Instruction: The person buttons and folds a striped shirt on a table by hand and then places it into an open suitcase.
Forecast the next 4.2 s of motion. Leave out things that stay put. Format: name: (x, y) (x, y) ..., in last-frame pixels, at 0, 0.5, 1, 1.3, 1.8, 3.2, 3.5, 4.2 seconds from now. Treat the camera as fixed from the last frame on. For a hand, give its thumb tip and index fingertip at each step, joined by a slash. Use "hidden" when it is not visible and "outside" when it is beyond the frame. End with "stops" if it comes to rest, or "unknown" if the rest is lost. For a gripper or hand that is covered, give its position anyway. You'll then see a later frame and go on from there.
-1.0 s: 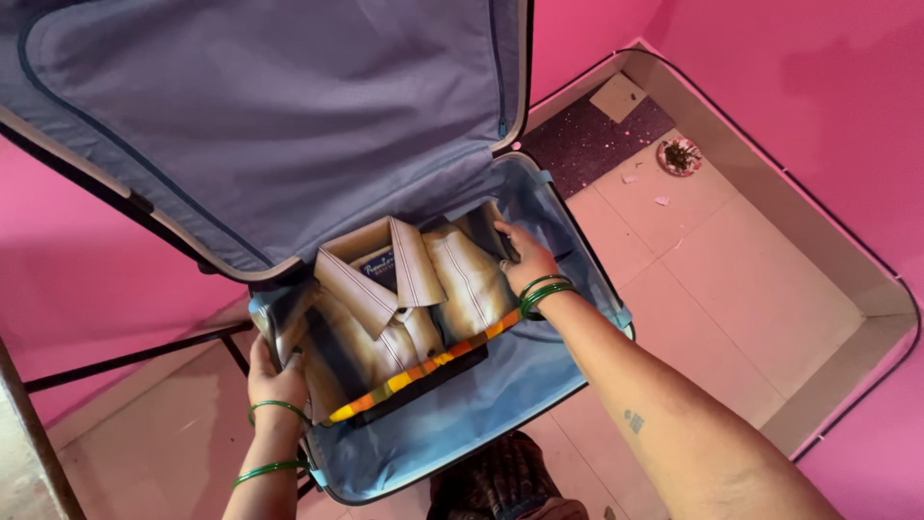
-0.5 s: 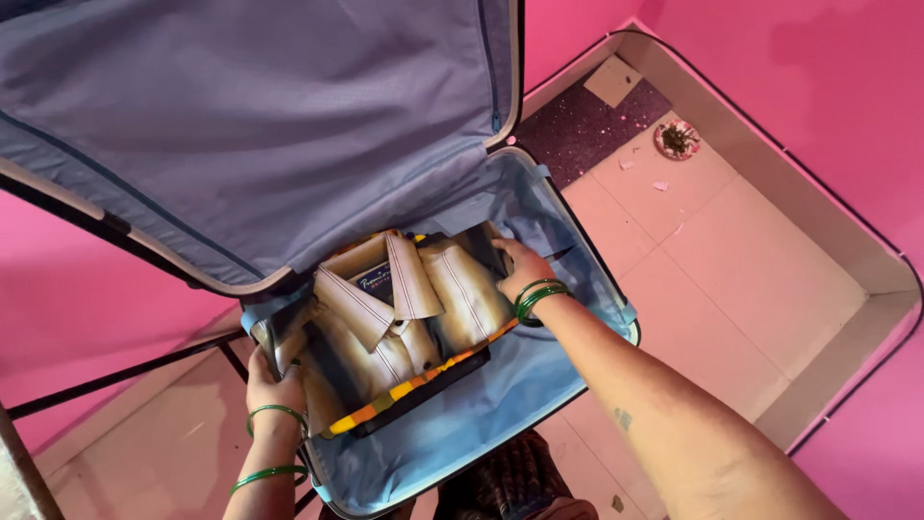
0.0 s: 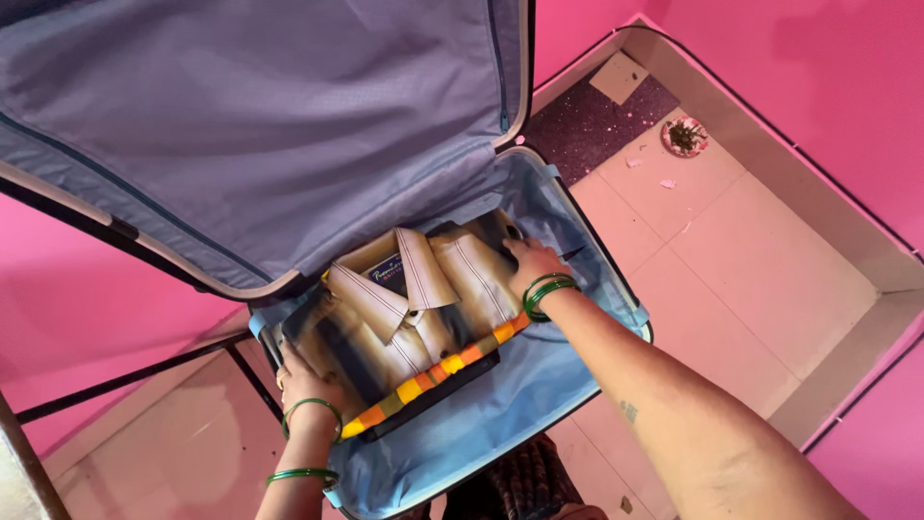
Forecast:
left hand: (330, 378)/(277, 343) (392, 371)/(351, 316) (386, 385)/(342, 320) (388, 378)/(345, 315) (407, 355)/(363, 294) (396, 381)/(346, 333) (400, 410)/(374, 357) (407, 435)/(346, 376)
right hand: (514, 274)/(506, 241) (442, 339)/(433, 289) (447, 342)/(438, 286) (450, 334)/(438, 278) (464, 317)/(453, 262) (428, 355)/(402, 311) (456, 381)/(427, 332) (439, 428)/(423, 363)

